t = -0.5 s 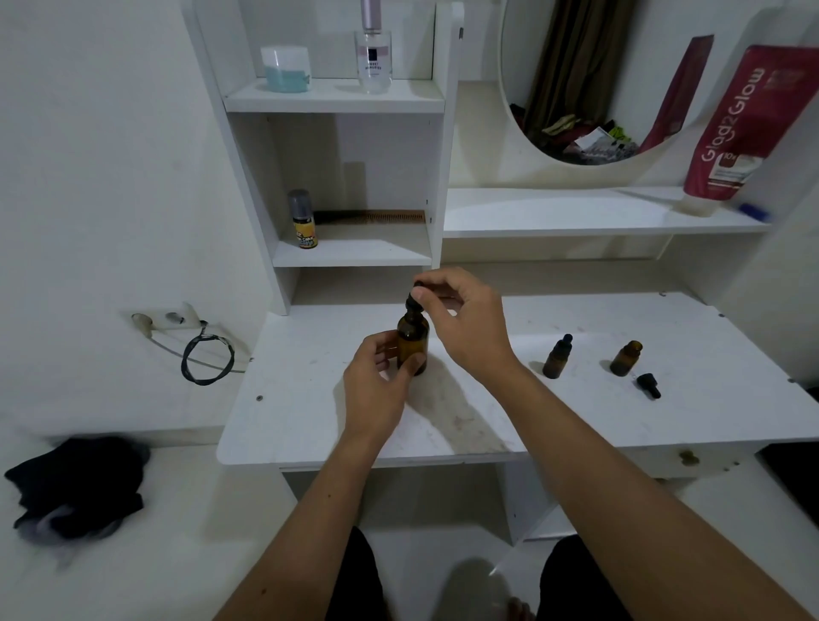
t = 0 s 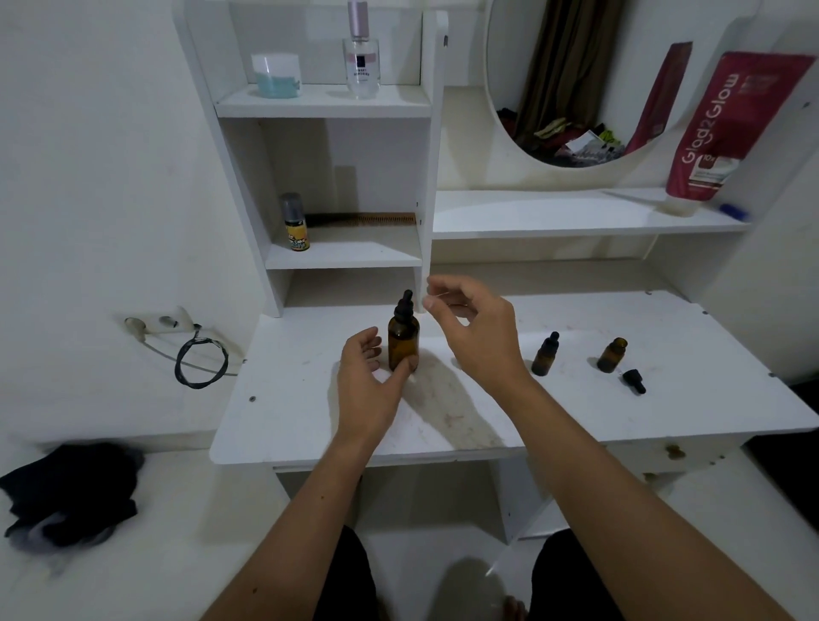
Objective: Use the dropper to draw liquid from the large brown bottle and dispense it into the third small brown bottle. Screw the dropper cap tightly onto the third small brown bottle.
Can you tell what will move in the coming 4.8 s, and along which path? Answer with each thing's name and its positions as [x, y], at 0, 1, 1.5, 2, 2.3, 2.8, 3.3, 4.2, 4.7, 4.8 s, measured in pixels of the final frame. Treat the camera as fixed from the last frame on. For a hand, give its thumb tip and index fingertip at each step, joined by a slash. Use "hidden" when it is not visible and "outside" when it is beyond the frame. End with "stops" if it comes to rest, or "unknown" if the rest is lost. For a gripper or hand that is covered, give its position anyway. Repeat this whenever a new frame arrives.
small black dropper cap: [633, 380] [642, 380] [678, 374] [666, 325] [643, 328] [625, 340] stops
left hand: [414, 356]/[375, 329] [614, 392]/[586, 361] [625, 368]/[601, 340] [614, 358]/[608, 344] [614, 358]/[611, 344] stops
right hand: [431, 300]/[433, 281] [632, 390]/[644, 387] [685, 377]/[689, 369] [678, 330]/[677, 317] [652, 332]/[650, 318] [625, 339]/[627, 326] [632, 344]/[637, 329] [632, 342]/[634, 322] [632, 345]/[628, 325] [627, 344]/[629, 327]

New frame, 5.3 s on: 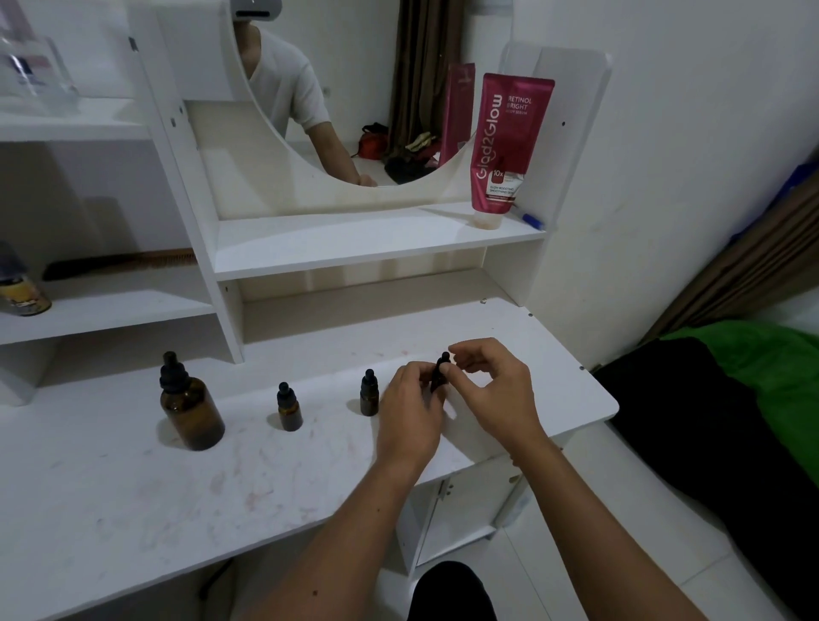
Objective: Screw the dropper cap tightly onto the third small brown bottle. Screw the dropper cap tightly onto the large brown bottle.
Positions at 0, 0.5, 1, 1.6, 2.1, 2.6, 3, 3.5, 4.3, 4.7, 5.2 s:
left hand: [440, 383]/[439, 370] [440, 382]/[439, 370] [441, 382]/[437, 372] [390, 457]/[378, 421] [190, 446]/[156, 422] [195, 429]/[181, 398] stops
right hand: [451, 366]/[453, 348] [457, 369]/[445, 345] [451, 370]/[447, 347] [387, 365]/[390, 336] [188, 381]/[183, 338] [161, 376]/[163, 337] [153, 378]/[170, 347] [176, 373]/[164, 340] [177, 382]/[162, 348] [165, 378]/[167, 340] [181, 380]/[156, 349]

